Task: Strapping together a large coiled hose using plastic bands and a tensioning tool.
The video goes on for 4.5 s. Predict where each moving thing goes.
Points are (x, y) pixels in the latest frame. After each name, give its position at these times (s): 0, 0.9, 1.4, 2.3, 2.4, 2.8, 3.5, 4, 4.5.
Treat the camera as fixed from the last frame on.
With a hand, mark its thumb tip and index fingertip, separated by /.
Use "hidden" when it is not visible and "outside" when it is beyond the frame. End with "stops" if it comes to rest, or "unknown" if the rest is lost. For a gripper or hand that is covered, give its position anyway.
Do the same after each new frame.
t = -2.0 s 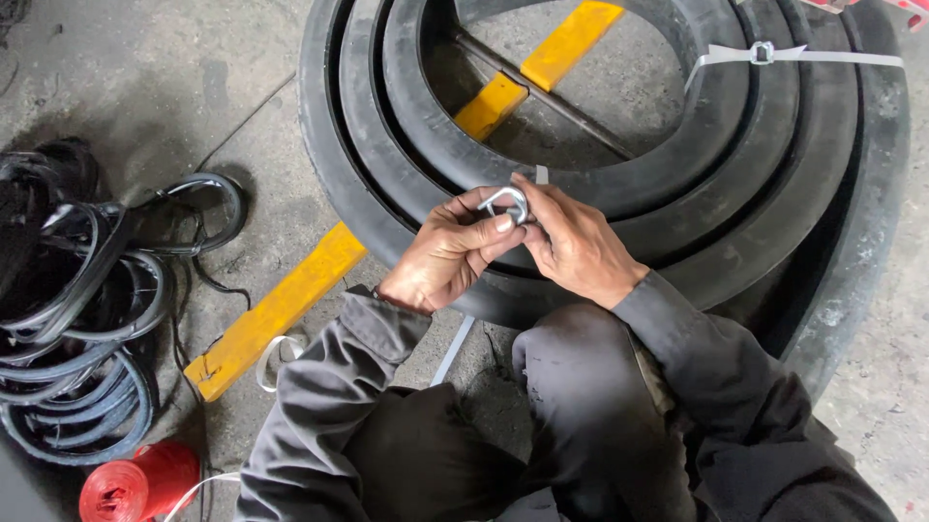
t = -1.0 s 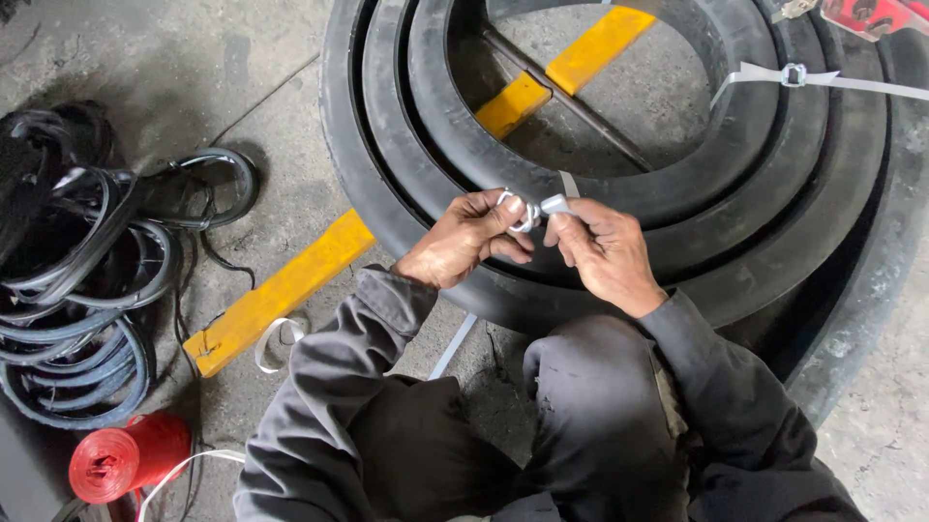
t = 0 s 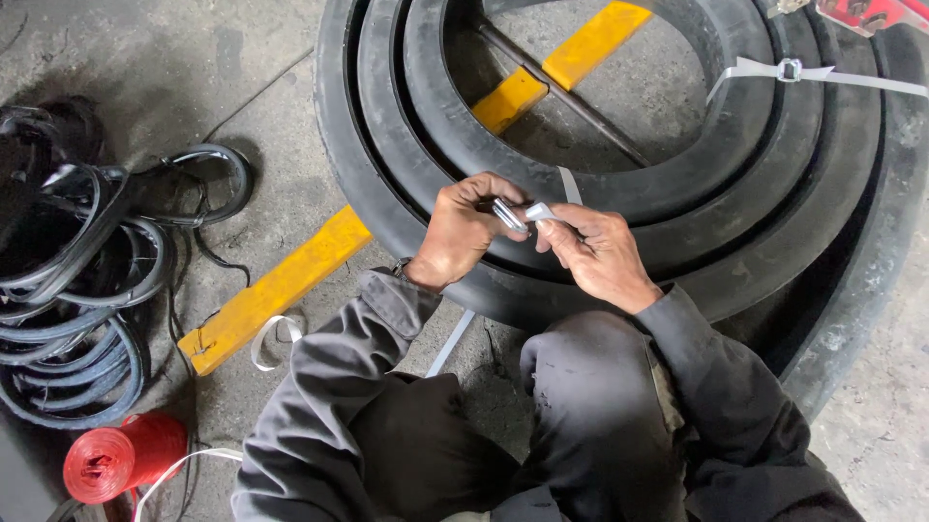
metal wire buckle: (509, 215) (523, 217) (524, 190) (553, 234) (553, 231) (542, 217) (519, 196) (522, 201) (523, 193)
white plastic strap: (544, 212) (546, 218) (568, 190) (545, 221) (543, 217) (551, 215) (558, 206) (553, 211) (552, 212)
left hand: (522, 223)/(517, 204) (517, 206)/(514, 197) (516, 204)/(510, 194) (545, 249)/(536, 197) (549, 259)/(547, 195) (546, 242)/(543, 191) (503, 186)/(513, 182) (508, 189)/(519, 186) (502, 185)/(514, 182)
right hand: (544, 225)/(530, 216) (540, 228)/(546, 221) (562, 207)/(565, 202) (555, 232)/(547, 208) (548, 233)/(543, 222) (550, 229)/(545, 218) (557, 224)/(553, 222) (561, 218)/(544, 214) (560, 218)/(545, 209)

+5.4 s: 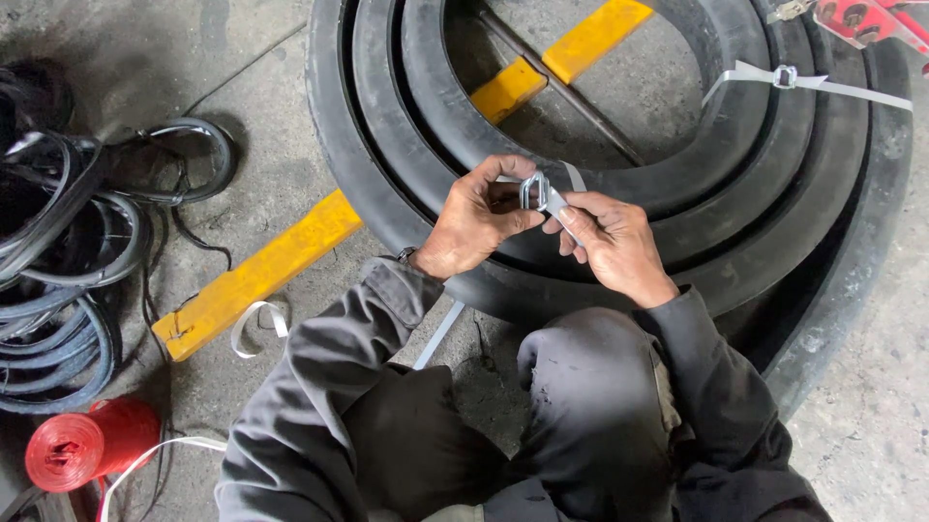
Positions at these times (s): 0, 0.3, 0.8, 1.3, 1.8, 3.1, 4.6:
metal wire buckle: (534, 193) (535, 194) (538, 218) (522, 211) (550, 214) (540, 207) (542, 220)
white plastic strap: (557, 204) (556, 207) (551, 209) (549, 214) (561, 197) (552, 212) (549, 227)
left hand: (540, 217)/(536, 175) (540, 219)/(536, 172) (531, 217)/(541, 183) (525, 201)/(534, 186) (530, 211)/(546, 186) (529, 204)/(543, 186) (532, 217)/(541, 194)
right hand: (564, 210)/(551, 204) (562, 214)/(549, 207) (560, 216)/(546, 212) (554, 221)/(543, 215) (557, 216)/(546, 200) (542, 229)/(545, 188) (564, 227)/(565, 186)

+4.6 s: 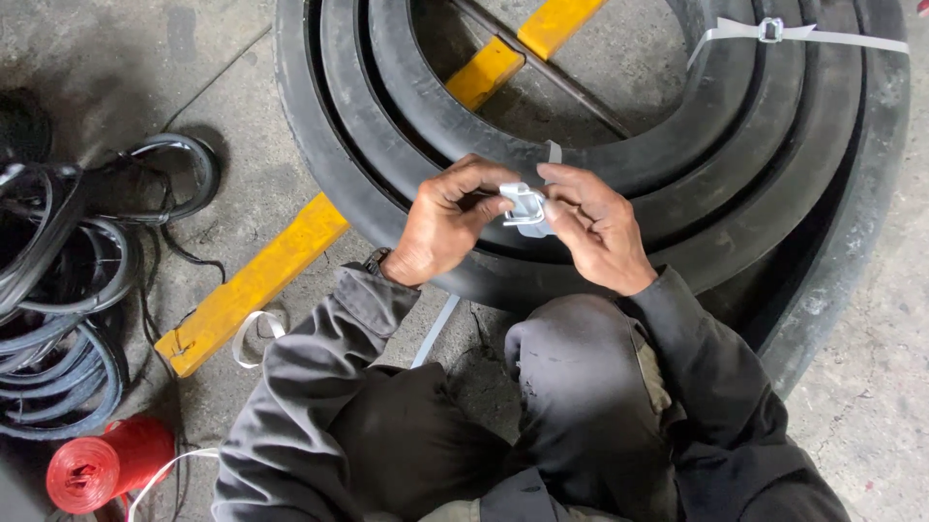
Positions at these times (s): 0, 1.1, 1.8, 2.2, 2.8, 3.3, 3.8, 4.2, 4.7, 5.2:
metal wire buckle: (523, 209) (510, 224) (509, 234) (506, 230) (514, 233) (519, 229) (524, 240) (528, 228) (537, 234) (546, 243)
white plastic strap: (531, 215) (505, 214) (538, 203) (540, 203) (541, 208) (541, 208) (541, 213) (546, 203) (554, 186) (570, 186)
left hand: (512, 206)/(520, 181) (497, 214)/(501, 204) (505, 243)/(517, 215) (511, 255)/(526, 211) (530, 273)/(540, 189) (528, 249)/(533, 210) (532, 256)/(542, 214) (535, 237)/(538, 211) (542, 247)/(550, 225) (550, 265)/(557, 247)
right hand: (548, 213)/(544, 170) (531, 216)/(522, 197) (549, 201)/(547, 180) (544, 222)/(542, 182) (547, 211)/(549, 205) (551, 206)/(555, 198) (549, 212)/(551, 203) (556, 199)/(562, 194) (561, 194)/(567, 190) (582, 173)/(587, 170)

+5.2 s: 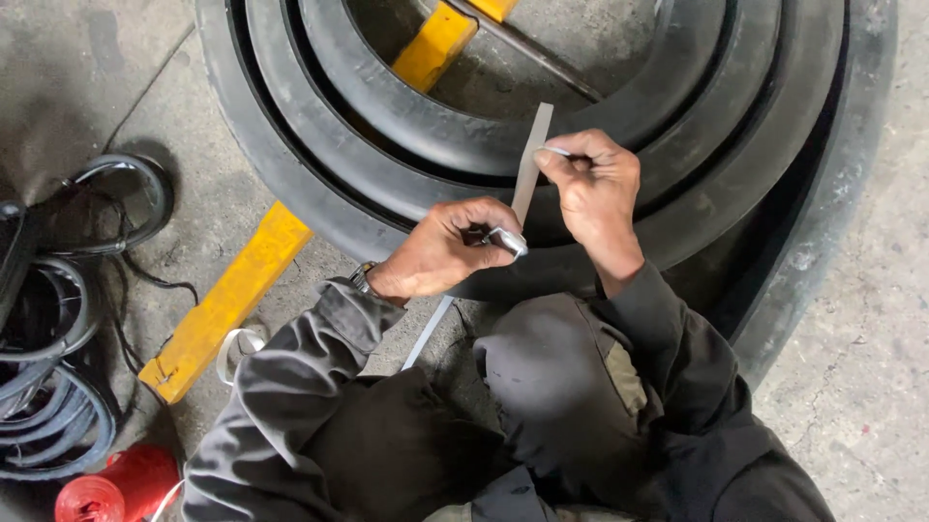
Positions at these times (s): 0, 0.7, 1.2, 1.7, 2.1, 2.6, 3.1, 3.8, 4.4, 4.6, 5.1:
metal wire buckle: (507, 241) (499, 226) (497, 243) (496, 256) (497, 239) (480, 188) (493, 198) (496, 194) (498, 182) (492, 177) (503, 186)
white plastic strap: (528, 174) (535, 163) (545, 180) (531, 183) (523, 164) (474, 132) (480, 140) (488, 138) (497, 137) (488, 130) (512, 141)
left hand: (514, 264)/(519, 245) (511, 247)/(505, 237) (503, 240)/(502, 221) (509, 228)/(513, 230) (507, 210)/(513, 211) (473, 157)/(481, 169) (487, 177)/(494, 186) (493, 169)/(501, 179) (504, 180)/(505, 174) (492, 168)/(492, 162) (504, 174)/(506, 176)
right hand: (541, 156)/(546, 152) (521, 195)/(511, 193) (522, 194)/(510, 182) (506, 197)/(500, 192) (499, 182)/(498, 172) (494, 189)/(494, 180) (507, 192)/(504, 185) (488, 205)/(503, 175) (501, 195)/(510, 169) (509, 229)/(514, 207) (460, 346)/(429, 329)

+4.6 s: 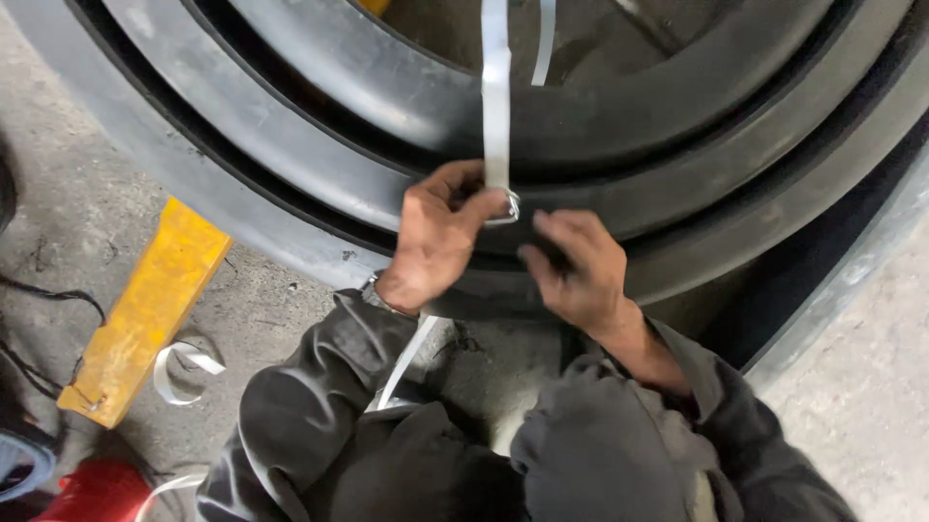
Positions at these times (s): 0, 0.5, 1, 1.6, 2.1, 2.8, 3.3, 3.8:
metal wire buckle: (502, 207) (510, 197) (513, 191) (517, 181) (491, 155) (505, 160) (479, 90) (475, 100)
white plastic strap: (496, 130) (525, 129) (519, 106) (585, 401) (597, 443) (551, 466) (530, 435) (548, 435)
large coiled black rubber hose: (610, 200) (610, 200) (610, 200) (610, 200) (610, 200) (610, 200) (610, 200) (502, 276)
left hand: (503, 200)/(499, 178) (513, 183)/(513, 178) (516, 174)/(516, 169) (522, 162)/(518, 158) (504, 141)/(504, 137) (512, 156)/(502, 141) (485, 109)/(491, 103) (477, 92)/(462, 86)
right hand: (520, 267)/(529, 244) (447, 352)/(410, 341) (386, 359)/(362, 346) (526, 512)/(526, 490) outside outside outside outside

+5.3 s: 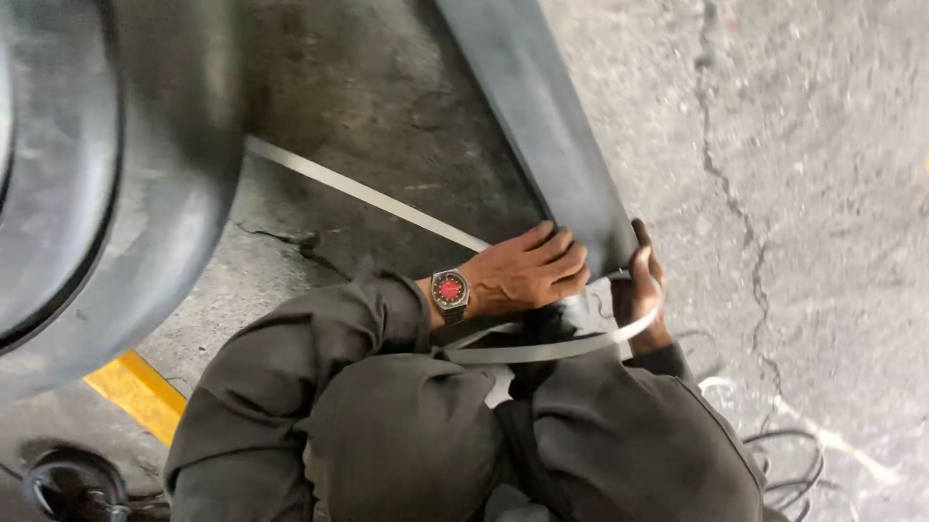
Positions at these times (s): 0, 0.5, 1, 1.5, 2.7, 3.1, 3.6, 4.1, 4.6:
white plastic strap: (392, 207) (394, 213) (345, 208) (350, 213) (324, 322) (342, 330) (343, 381) (353, 358) outside
large coiled black rubber hose: (189, 145) (174, 158) (149, 169) (125, 177) (391, 170) (406, 165) (379, 184) (379, 148) (277, 86)
left hand: (560, 280)/(576, 262) (588, 281)/(595, 269) (595, 297)/(586, 282) (596, 314)/(609, 311) (315, 387)/(337, 364) (241, 367)/(253, 344) (343, 417)/(310, 402) (239, 400)/(286, 379) (213, 361)/(189, 341)
right hand: (649, 247)/(631, 222) (622, 266)/(630, 231) (617, 275)/(639, 236) (646, 271)/(637, 251) (352, 323)/(362, 266) (376, 327)/(389, 266) (320, 354)/(329, 281) (346, 317)/(354, 300) outside

